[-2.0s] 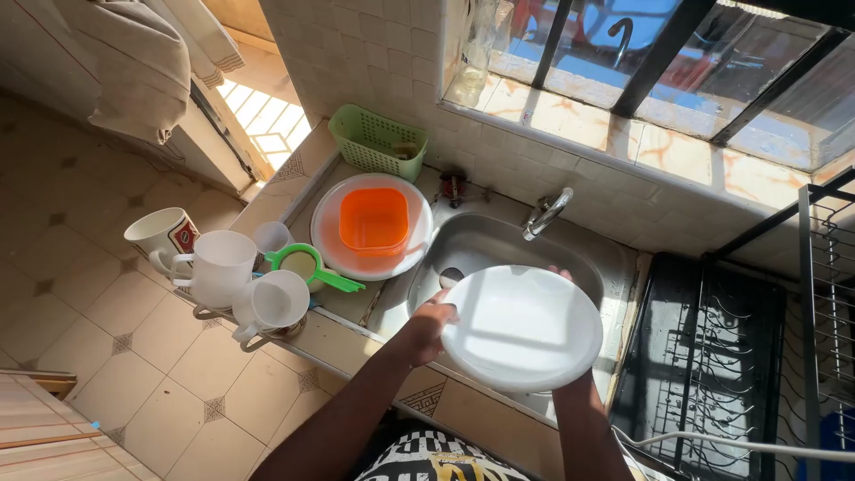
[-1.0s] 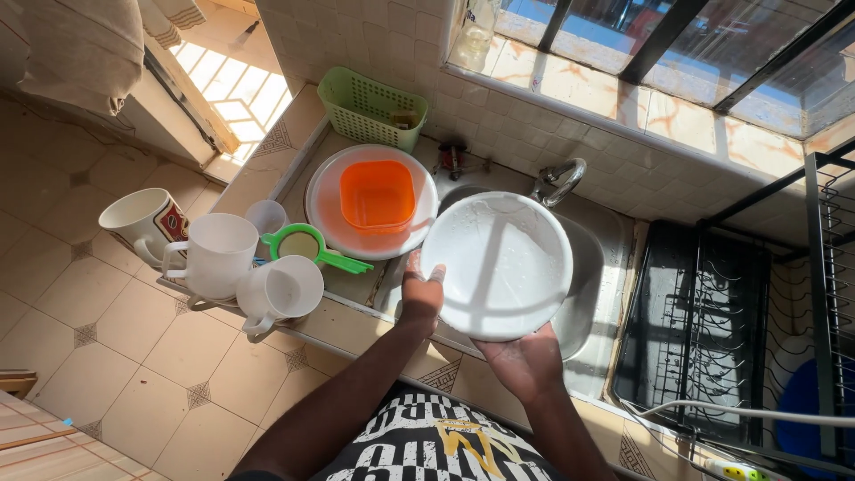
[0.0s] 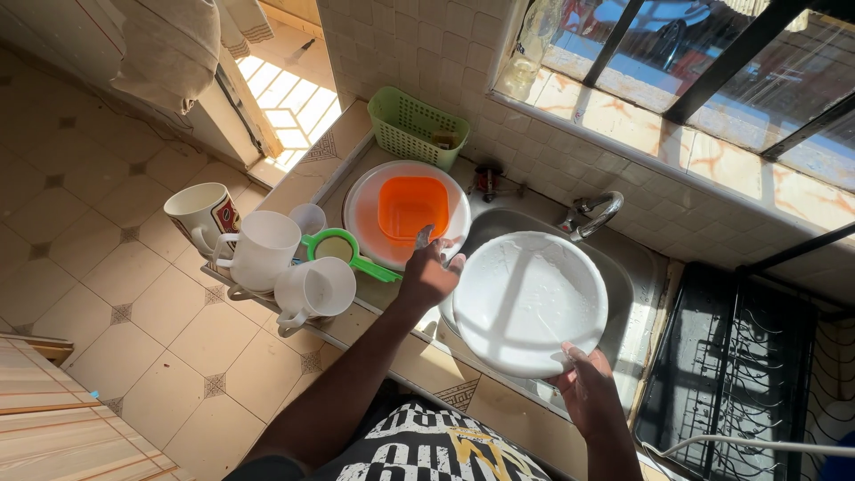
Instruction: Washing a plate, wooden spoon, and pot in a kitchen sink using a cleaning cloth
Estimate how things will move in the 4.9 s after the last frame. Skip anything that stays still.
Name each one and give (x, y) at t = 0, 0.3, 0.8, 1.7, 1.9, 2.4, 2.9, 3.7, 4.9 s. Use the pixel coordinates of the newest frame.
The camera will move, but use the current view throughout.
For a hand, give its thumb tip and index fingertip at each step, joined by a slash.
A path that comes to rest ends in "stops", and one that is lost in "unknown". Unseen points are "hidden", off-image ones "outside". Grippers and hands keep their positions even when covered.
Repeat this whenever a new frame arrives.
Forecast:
white plate: (530, 303) (524, 301) (493, 247) (408, 215) stops
orange plastic container: (413, 208) (418, 207) (442, 189) (413, 207) stops
pink cleaning cloth: hidden hidden hidden (466, 251) (499, 277) (544, 288) (553, 280) (554, 262) (540, 254)
left hand: (458, 258)/(456, 242) (455, 261)/(446, 244) (480, 267)/(461, 237) (471, 267)/(448, 245) (467, 269)/(446, 241) (468, 343)/(469, 337) (472, 361)/(472, 353) (480, 351)/(483, 348) (533, 259)/(531, 256)
right hand: (567, 345)/(566, 341) (561, 341)/(557, 331) (516, 277)/(512, 267) (460, 252)/(470, 264) (491, 265)/(490, 276) (542, 285)/(538, 277) (554, 274)/(556, 276) (556, 258)/(565, 261) (554, 234)/(553, 229)

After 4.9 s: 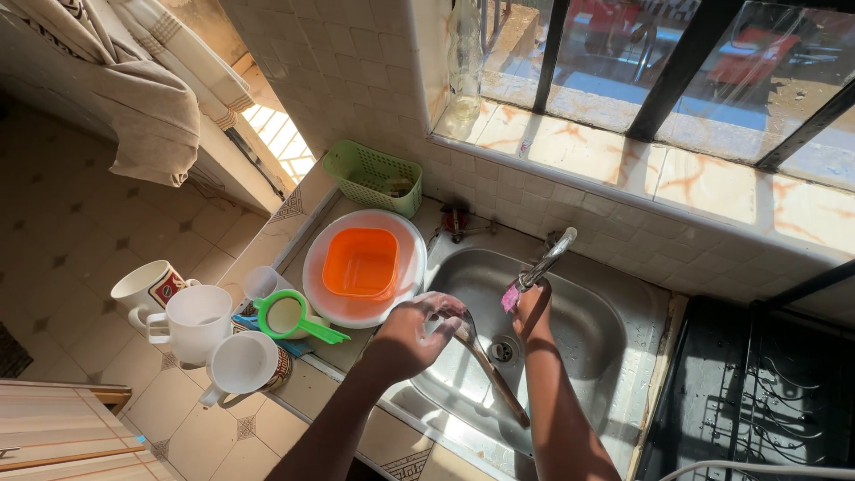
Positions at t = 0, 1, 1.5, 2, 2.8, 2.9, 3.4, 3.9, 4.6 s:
pink cleaning cloth: (512, 295) (498, 297) (497, 300) (494, 299) (494, 302) (493, 302) (497, 300) (497, 299) (507, 305)
left hand: (456, 320)/(461, 314) (377, 175)/(369, 170) (386, 178)/(379, 173) (384, 178)/(377, 174) (380, 185)/(374, 182) (381, 187)/(375, 185) (385, 191)/(379, 190) (383, 190)/(376, 189) (390, 178)/(382, 174)
right hand: (525, 272)/(525, 267) (513, 295)/(515, 305) (512, 297)/(517, 306) (507, 296)/(512, 304) (505, 297)/(508, 302) (505, 296)/(506, 301) (507, 296)/(511, 301) (507, 295)/(511, 300) (503, 294)/(518, 302)

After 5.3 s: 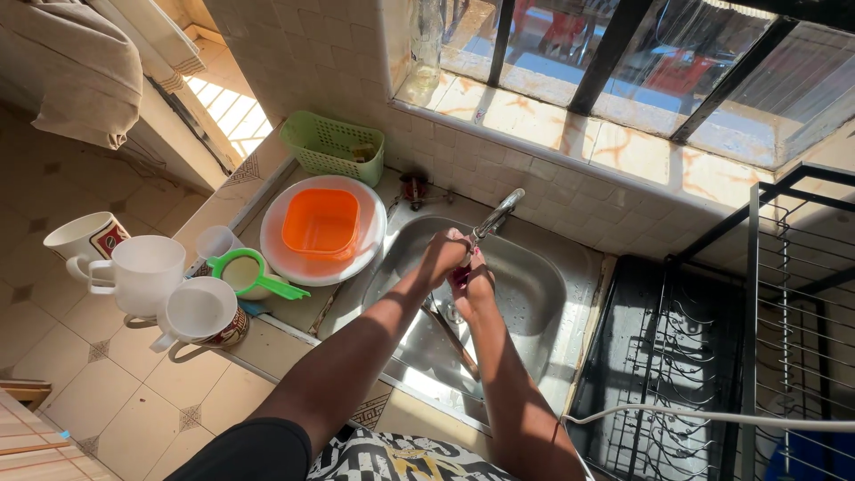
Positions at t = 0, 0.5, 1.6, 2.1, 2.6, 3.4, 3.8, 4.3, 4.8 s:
pink cleaning cloth: (462, 273) hidden (484, 253) (475, 258) (456, 244) (460, 246) (468, 252) (460, 252) (460, 249)
small beige soap bar: hidden hidden hidden (457, 258) (462, 254) (438, 239) (431, 215) (419, 213) (408, 210)
left hand: (475, 251)/(469, 257) (478, 246)/(471, 246) (476, 260)/(483, 250) (465, 266)/(468, 248) (446, 251)/(449, 244) (431, 229)/(434, 230) (423, 206)/(429, 206) (458, 248)/(465, 243) (417, 203)/(419, 206)
right hand: (466, 247)/(467, 245) (479, 243)/(469, 237) (495, 244)/(479, 235) (493, 243)/(471, 232) (486, 241)/(471, 243) (471, 244)/(469, 235) stops

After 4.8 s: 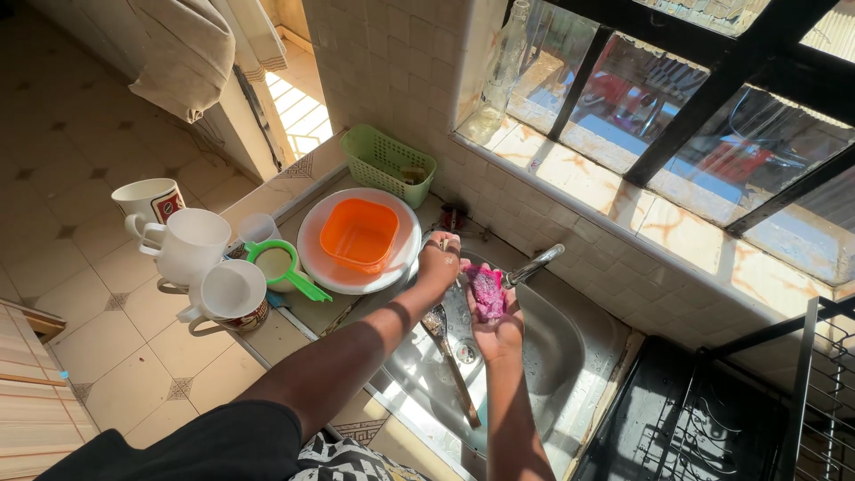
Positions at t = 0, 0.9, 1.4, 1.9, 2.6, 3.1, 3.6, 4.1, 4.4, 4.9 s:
pink cleaning cloth: (488, 293) (486, 296) (486, 303) (489, 305) (488, 312) (492, 306) (520, 309) (477, 345) (467, 367) (456, 363)
wooden spoon: (450, 363) (450, 363) (450, 363) (450, 363) (450, 363) (450, 363) (450, 363) (450, 363) (453, 354) (450, 344)
chrome tap handle: hidden hidden (518, 265) (522, 269) (529, 267) (523, 266) (529, 268) (538, 253) stops
left hand: (456, 238)/(457, 241) (408, 160)/(405, 160) (512, 272)/(507, 268) (528, 277)/(511, 286) (493, 280)/(487, 277) (503, 278)/(501, 275) (540, 276)/(528, 285) (471, 323)/(465, 323) (421, 321)/(424, 326) (402, 339)/(411, 346)
right hand: (504, 289)/(494, 275) (489, 298)/(496, 294) (492, 299)/(495, 288) (497, 296)/(499, 289) (491, 298)/(490, 293) (498, 297)/(499, 293) (532, 297)/(530, 298) (470, 321)/(476, 337) (442, 364)/(457, 358) (442, 339)/(449, 348)

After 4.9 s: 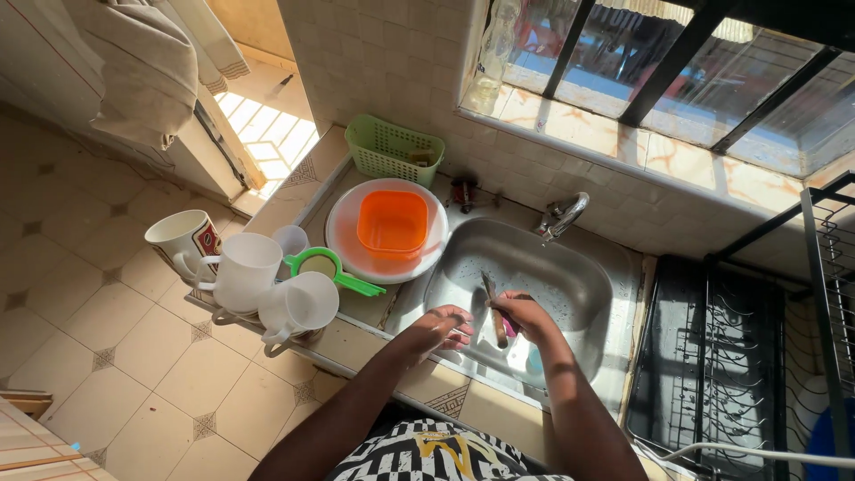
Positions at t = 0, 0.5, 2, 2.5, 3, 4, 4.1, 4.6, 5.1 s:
pink cleaning cloth: (509, 325) (484, 339) (517, 303) (537, 288) (526, 295) (534, 278) (531, 277) (536, 291) hidden
wooden spoon: (494, 310) (476, 305) (519, 320) (521, 329) (520, 322) (517, 322) (516, 322) (506, 326) (496, 313)
left hand: (465, 315)/(471, 319) (471, 334)/(478, 326) (501, 341)/(515, 342) (511, 345)/(519, 369) (507, 340)/(510, 370) (507, 345)/(509, 375) (507, 347)/(508, 375) (488, 345)/(485, 373) (471, 314)/(446, 336)
right hand: (491, 307)/(499, 313) (483, 319)/(488, 326) (533, 291)/(521, 298) (557, 281)/(542, 285) (548, 290)/(528, 293) (556, 271)/(535, 277) (554, 266)/(539, 274) (532, 262)/(534, 287) (519, 272)/(550, 308)

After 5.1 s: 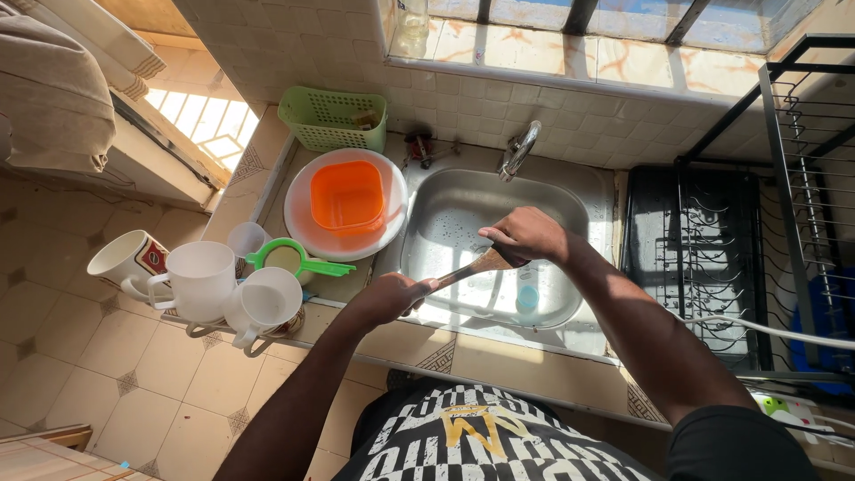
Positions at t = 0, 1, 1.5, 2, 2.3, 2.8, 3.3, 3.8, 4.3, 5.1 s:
pink cleaning cloth: hidden hidden hidden hidden hidden hidden (483, 278) (483, 276) (481, 271) (510, 250)
wooden spoon: (461, 274) (482, 277) (480, 280) (482, 281) (479, 282) (483, 282) (484, 273) (497, 270) (495, 262) (511, 271)
left hand: (434, 281)/(414, 308) (429, 283)/(429, 310) (443, 299)/(452, 322) (453, 309)/(461, 317) (459, 310)/(459, 317) (469, 309)/(458, 324) (464, 296)/(473, 322) (483, 300)/(488, 332) (471, 300)/(483, 328) (491, 303)/(496, 334)
right hand: (478, 227)/(517, 256) (437, 273)/(455, 288) (457, 274)/(470, 290) (466, 280)/(471, 294) (468, 282)/(471, 297) (474, 282)/(471, 299) (469, 279)/(481, 279) (502, 265)/(478, 276) (502, 258)/(476, 269) (528, 237)/(512, 247)

